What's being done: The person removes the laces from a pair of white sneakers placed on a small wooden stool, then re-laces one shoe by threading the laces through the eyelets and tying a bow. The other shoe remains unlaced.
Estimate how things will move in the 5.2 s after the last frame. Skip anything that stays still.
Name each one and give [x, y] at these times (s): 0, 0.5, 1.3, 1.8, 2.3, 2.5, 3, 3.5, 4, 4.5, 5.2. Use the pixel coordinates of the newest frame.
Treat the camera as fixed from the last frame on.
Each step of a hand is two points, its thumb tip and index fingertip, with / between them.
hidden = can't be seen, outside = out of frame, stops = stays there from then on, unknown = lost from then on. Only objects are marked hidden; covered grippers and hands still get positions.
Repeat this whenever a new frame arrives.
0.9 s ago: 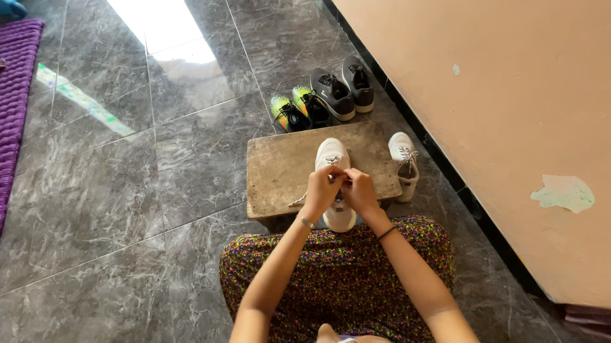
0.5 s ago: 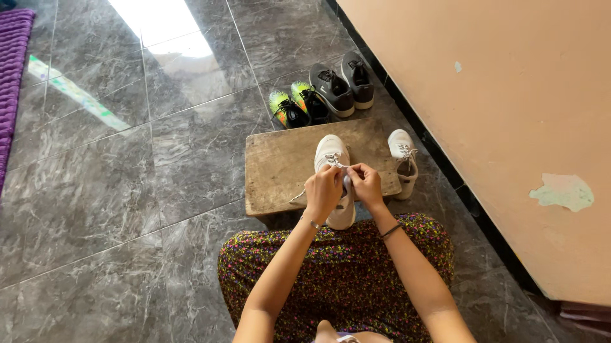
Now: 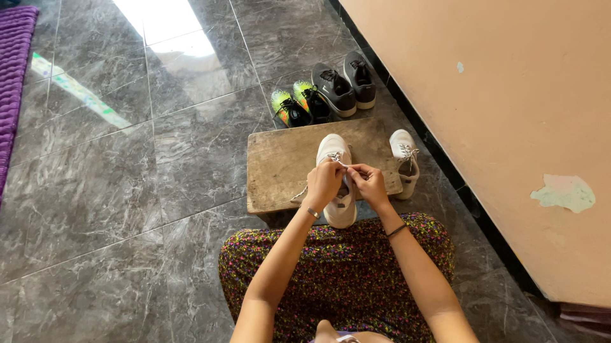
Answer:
white patterned shoelace: [341, 164] [342, 166] [342, 167] [346, 164] [339, 149] [339, 154] [344, 159] [339, 155] [337, 164] [337, 165] [335, 161]
left hand: [344, 169]/[343, 169] [343, 170]/[342, 171] [334, 175]/[323, 160] [334, 160]/[337, 160] [346, 159]/[349, 156] [343, 160]/[342, 157] [340, 165]/[344, 160] [340, 167]/[341, 161] [326, 167]/[326, 163] [329, 177]/[325, 169] [326, 156]/[333, 162]
right hand: [350, 170]/[347, 168] [348, 169]/[347, 168] [415, 126]/[408, 132] [387, 113]/[382, 115] [339, 123]/[335, 124] [344, 152]/[335, 149] [343, 166]/[340, 159] [340, 160]/[332, 144] [352, 165]/[351, 165] [350, 170]/[348, 163] [348, 157]/[341, 159]

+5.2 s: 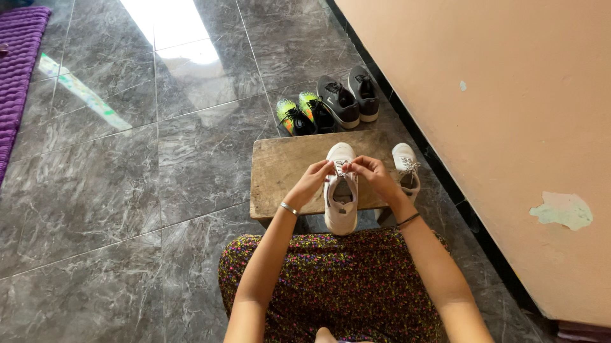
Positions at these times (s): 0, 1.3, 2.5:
left hand: [331, 163]/[338, 170] [337, 169]/[340, 166] [342, 174]/[341, 171]
right hand: [354, 166]/[347, 167] [350, 181]/[344, 173] [353, 165]/[351, 159]

